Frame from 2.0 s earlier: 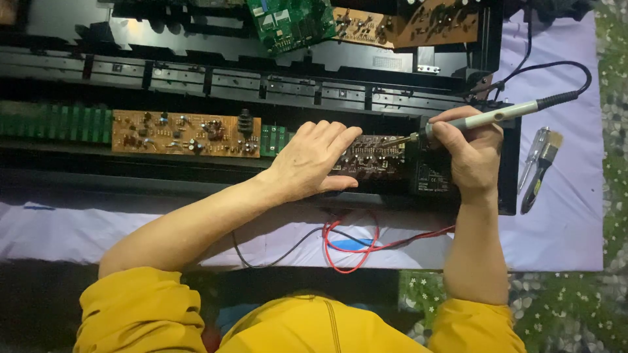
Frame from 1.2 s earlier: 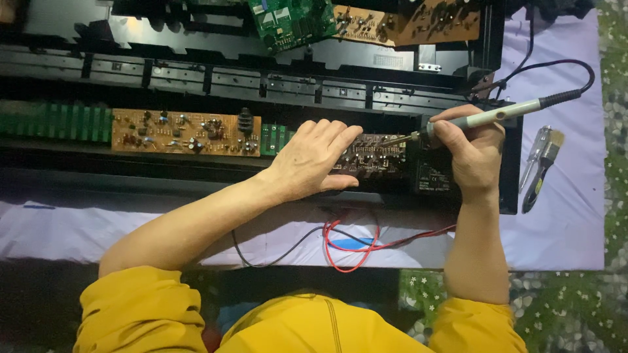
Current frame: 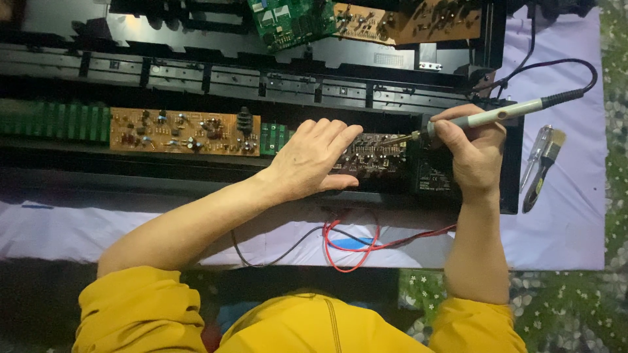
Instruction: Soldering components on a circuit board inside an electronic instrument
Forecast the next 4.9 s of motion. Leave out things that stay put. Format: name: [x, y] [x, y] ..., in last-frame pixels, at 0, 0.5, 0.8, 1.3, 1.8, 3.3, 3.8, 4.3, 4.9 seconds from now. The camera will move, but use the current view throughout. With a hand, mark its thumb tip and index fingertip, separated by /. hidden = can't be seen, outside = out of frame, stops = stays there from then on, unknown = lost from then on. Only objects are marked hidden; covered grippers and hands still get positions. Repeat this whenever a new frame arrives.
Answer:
grey and white soldering iron: [485, 118] [485, 117] [485, 118] [486, 120] [479, 123] [473, 128] stops
right hand: [433, 121]/[433, 118] [430, 120]/[431, 117] [433, 121]/[433, 118] [433, 123]/[434, 119] [425, 128]/[427, 121] [416, 136]/[418, 122] stops

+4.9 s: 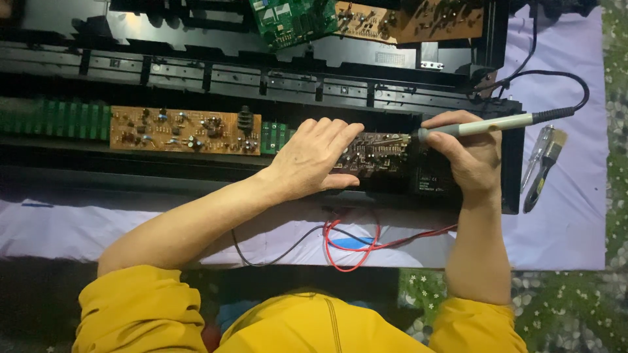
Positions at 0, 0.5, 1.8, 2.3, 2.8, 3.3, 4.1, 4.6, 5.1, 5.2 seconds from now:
grey and white soldering iron: [475, 127] [484, 123] [488, 120] stops
right hand: [421, 135]/[423, 123] [430, 126]/[430, 119] [436, 121]/[437, 118] stops

